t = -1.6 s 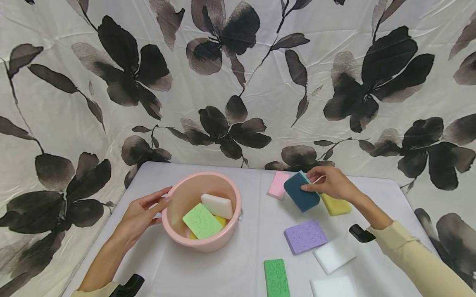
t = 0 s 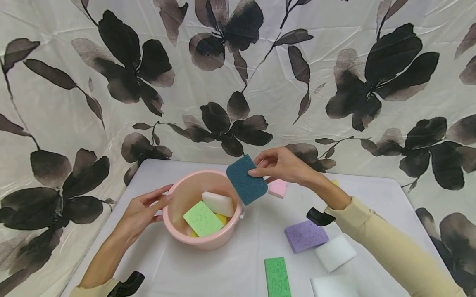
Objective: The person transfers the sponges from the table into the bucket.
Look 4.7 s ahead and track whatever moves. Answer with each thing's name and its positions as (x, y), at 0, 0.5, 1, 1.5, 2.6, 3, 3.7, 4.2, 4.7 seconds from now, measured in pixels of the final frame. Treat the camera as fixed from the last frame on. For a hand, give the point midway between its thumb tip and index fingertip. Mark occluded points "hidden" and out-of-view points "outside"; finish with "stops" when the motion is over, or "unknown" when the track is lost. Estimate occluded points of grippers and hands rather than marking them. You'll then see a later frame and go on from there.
dark teal scouring sponge: (247, 180) (224, 187) (206, 200) (199, 214) stops
right hand: (247, 170) (224, 177) (205, 192) (197, 207) (201, 199) (210, 188) (234, 168) (252, 164) (264, 163)

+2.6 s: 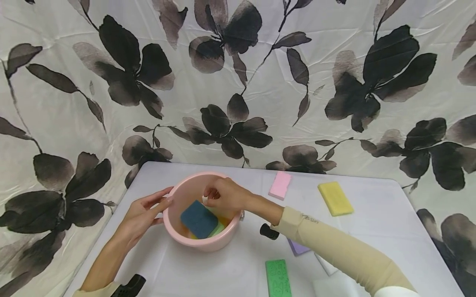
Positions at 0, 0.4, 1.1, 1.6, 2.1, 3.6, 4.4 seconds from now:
right hand: (200, 201) (208, 190) (233, 170) (252, 166) (264, 165) (279, 179) (279, 175)

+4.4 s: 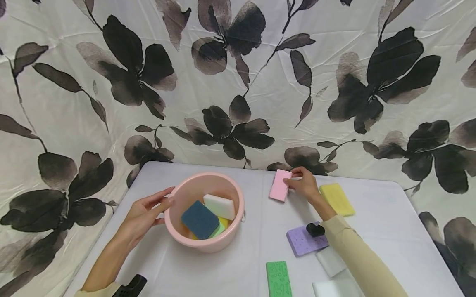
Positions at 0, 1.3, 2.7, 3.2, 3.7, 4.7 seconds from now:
pink sponge: (280, 186) (283, 183) (247, 177) (227, 185) (221, 192) (217, 204)
right hand: (281, 176) (281, 172) (245, 163) (224, 170) (213, 179) (204, 193)

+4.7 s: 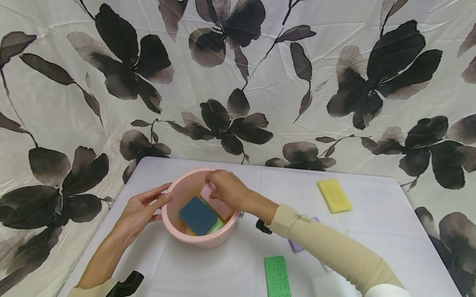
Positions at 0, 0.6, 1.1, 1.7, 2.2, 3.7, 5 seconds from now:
purple sponge: (298, 243) (298, 243) (298, 243) (298, 243) (298, 243) (298, 243) (309, 236)
right hand: (201, 189) (203, 193) (205, 189) (217, 182) (236, 181) (283, 200) (292, 226)

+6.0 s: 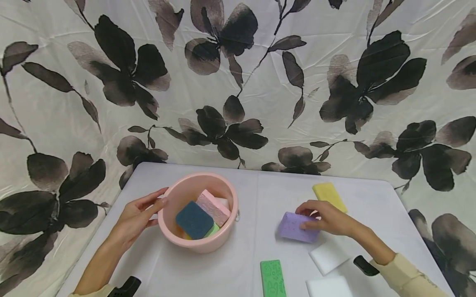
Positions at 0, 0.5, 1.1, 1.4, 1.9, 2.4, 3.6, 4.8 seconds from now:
purple sponge: (299, 228) (293, 218) (284, 209) (277, 203) (262, 198) (239, 193) (199, 206) (194, 214)
right hand: (291, 220) (289, 214) (283, 205) (278, 199) (262, 191) (241, 185) (199, 197) (195, 205)

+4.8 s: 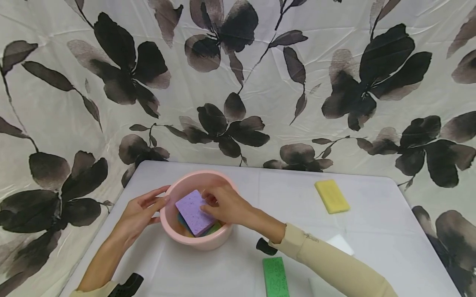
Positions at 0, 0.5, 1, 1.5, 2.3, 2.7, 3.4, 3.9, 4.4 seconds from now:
right hand: (196, 203) (208, 197) (224, 195) (238, 201) (256, 216) (262, 229) (268, 251) (269, 263) (269, 263)

